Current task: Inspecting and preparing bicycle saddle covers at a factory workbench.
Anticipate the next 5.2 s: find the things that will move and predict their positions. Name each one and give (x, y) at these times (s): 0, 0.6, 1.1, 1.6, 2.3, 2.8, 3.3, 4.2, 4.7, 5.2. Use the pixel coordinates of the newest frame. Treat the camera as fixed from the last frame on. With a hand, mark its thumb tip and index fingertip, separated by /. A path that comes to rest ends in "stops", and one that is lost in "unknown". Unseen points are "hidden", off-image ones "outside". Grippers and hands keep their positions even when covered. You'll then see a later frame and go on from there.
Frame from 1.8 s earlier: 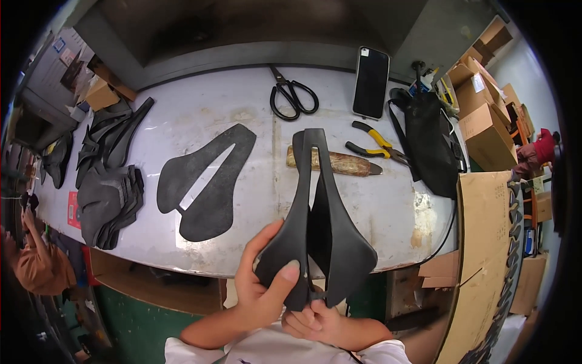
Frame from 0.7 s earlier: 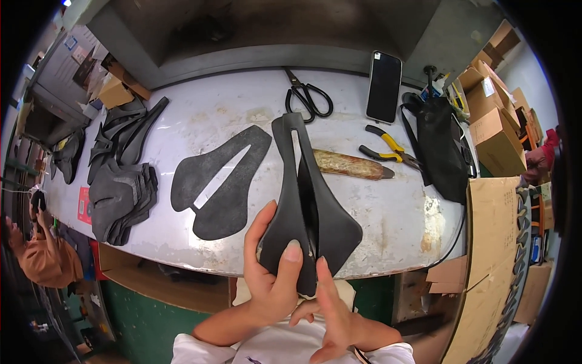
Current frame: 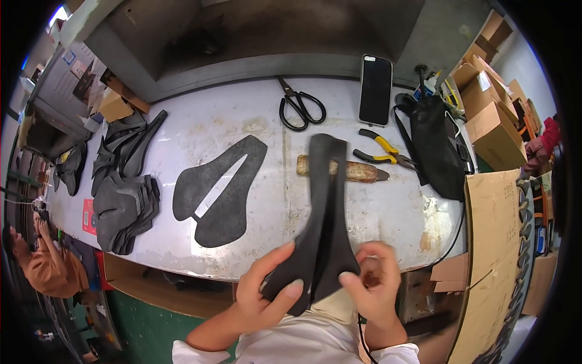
black slotted saddle cover: (323, 232) (234, 261) (275, 273) (239, 259) (276, 268) (263, 268) (263, 270) (310, 290) (261, 302) (257, 299)
left hand: (299, 284)/(283, 244) (242, 254)/(267, 235) (294, 279)/(300, 268) (279, 266)/(260, 242) (305, 313)/(308, 256) (304, 307)/(309, 272) (300, 319)/(301, 290) (309, 328)/(328, 299) (248, 272)/(280, 247) (235, 257)/(289, 267)
right hand: (345, 281)/(366, 256) (331, 317)/(328, 291) (321, 283)/(328, 279) (282, 344)/(292, 330) (315, 278)/(327, 280) (324, 273)/(321, 281) (313, 275)/(307, 286) (344, 292)/(318, 299) (303, 291)/(295, 310) (301, 306)/(309, 305)

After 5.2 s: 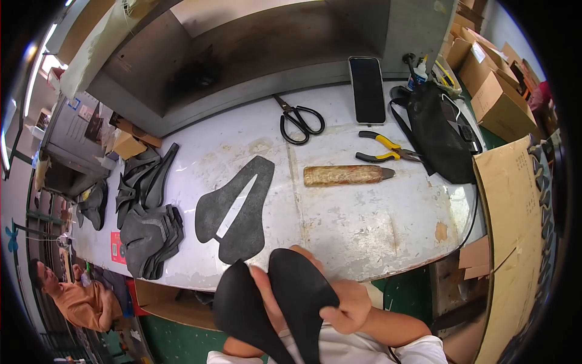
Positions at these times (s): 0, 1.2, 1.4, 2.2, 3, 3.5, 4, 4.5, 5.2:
black slotted saddle cover: (277, 305) (301, 315) (300, 309) (316, 278) (252, 261) (295, 317) (330, 312) (331, 309) (329, 295)
left hand: (252, 269)/(305, 273) (307, 295)/(315, 277) (306, 296)/(317, 280) (310, 326)/(335, 296) (306, 289)/(306, 273) (322, 298)/(322, 271) (322, 278)/(320, 290) (326, 272)/(330, 267) (318, 247)/(323, 240)
right hand: (320, 309)/(328, 307) (313, 269)/(317, 278) (319, 263)/(317, 277) (351, 305)/(341, 307) (326, 293)/(340, 278) (363, 271)/(374, 236) (342, 280)/(352, 253) (346, 267)/(350, 273) (397, 252)/(376, 261)

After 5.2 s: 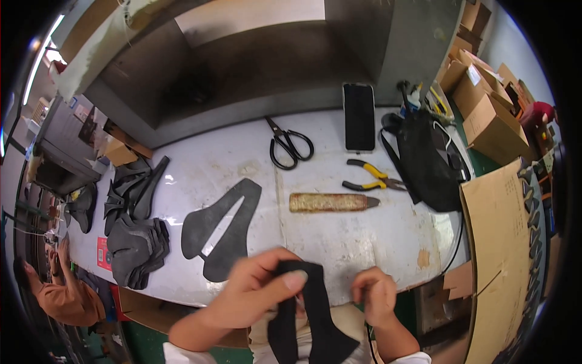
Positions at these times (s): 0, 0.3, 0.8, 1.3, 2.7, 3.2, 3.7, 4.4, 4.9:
black slotted saddle cover: (307, 318) (269, 56) (263, 43) stops
black slotted saddle cover: (188, 91) (188, 91) (207, 118) (274, 314) (305, 339) (305, 334) (303, 333) (285, 329) (278, 331)
left hand: (297, 276)/(302, 268) (252, 87)/(247, 76) (210, 132)/(203, 123) (285, 292)/(282, 277) (297, 316)/(300, 305) (295, 305)/(300, 296) (292, 306)/(294, 296) (261, 300)/(262, 289) (252, 308)/(253, 296)
right hand: (377, 279)/(356, 286) (376, 286)/(365, 286) (365, 294)/(362, 293) (347, 288)/(351, 286) (313, 305)/(316, 311) (309, 319)/(307, 322) (305, 337)/(308, 336) (308, 350)/(329, 342) (314, 357)/(324, 346)

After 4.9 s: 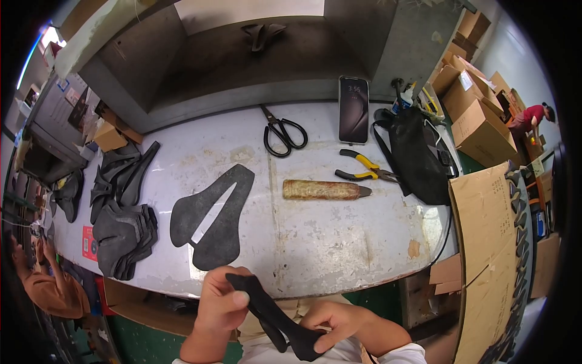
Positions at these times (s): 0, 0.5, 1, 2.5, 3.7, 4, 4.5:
black slotted saddle cover: (276, 318) (301, 308) (293, 324) (276, 302) (266, 303) (271, 297) (264, 309)
left hand: (248, 295)/(248, 283) (289, 302)/(281, 305) (297, 299)/(286, 306) (253, 283)/(256, 285) (309, 325)/(301, 295) (296, 306)/(296, 299) (276, 310)/(283, 295)
right hand: (312, 346)/(320, 334) (295, 314)/(299, 303) (315, 302)/(307, 295) (294, 320)/(281, 294) (323, 292)/(339, 245) (317, 303)/(321, 284) (306, 305)/(313, 301)

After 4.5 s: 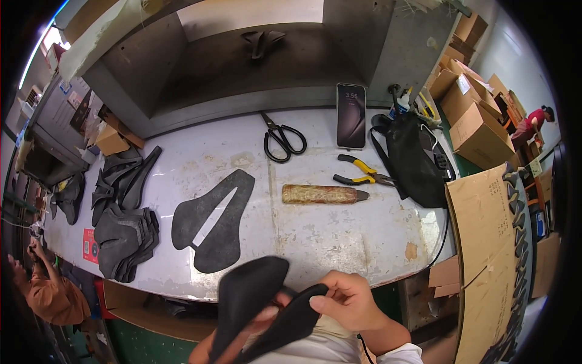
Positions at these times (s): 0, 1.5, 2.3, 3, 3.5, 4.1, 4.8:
black slotted saddle cover: (266, 309) (267, 312) (275, 305) (273, 301) (277, 303) (273, 311) (274, 308)
left hand: (277, 311)/(284, 296) (302, 307)/(302, 296) (301, 292)/(310, 289) (291, 282)/(300, 280) (294, 284)/(302, 279) (297, 302)/(302, 291) (300, 295)/(307, 285)
right hand: (307, 305)/(313, 301) (327, 268)/(317, 285) (329, 274)/(322, 293) (322, 277)/(312, 295) (328, 283)/(326, 295) (337, 270)/(318, 295) (329, 281)/(317, 301)

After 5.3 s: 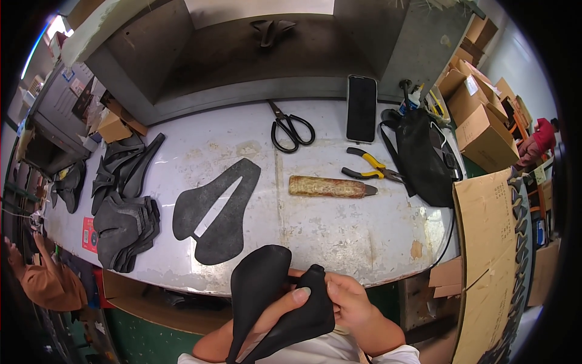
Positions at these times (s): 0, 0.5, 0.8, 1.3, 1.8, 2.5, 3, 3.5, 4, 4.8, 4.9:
black slotted saddle cover: (277, 305) (281, 307) (278, 304) (284, 304) (279, 294) (306, 300) (308, 281) (342, 285) (322, 294) (315, 304) (315, 302)
left hand: (304, 292)/(310, 279) (306, 295)/(306, 280) (299, 289)/(300, 275) (298, 289)/(308, 283) (286, 264)/(305, 274) (246, 262)/(274, 267) (282, 280)/(284, 281) (308, 294)/(300, 296) (309, 291)/(306, 291) (299, 282)/(298, 293) (306, 288)/(299, 300)
right hand: (328, 281)/(319, 297) (353, 290)/(347, 299) (343, 271)/(326, 287) (331, 286)/(327, 292) (324, 281)/(318, 295) (363, 280)/(344, 289) (306, 317)/(315, 278) (311, 311)/(328, 279) (322, 307)/(325, 277) (318, 306)/(329, 253) (319, 302)/(335, 247)

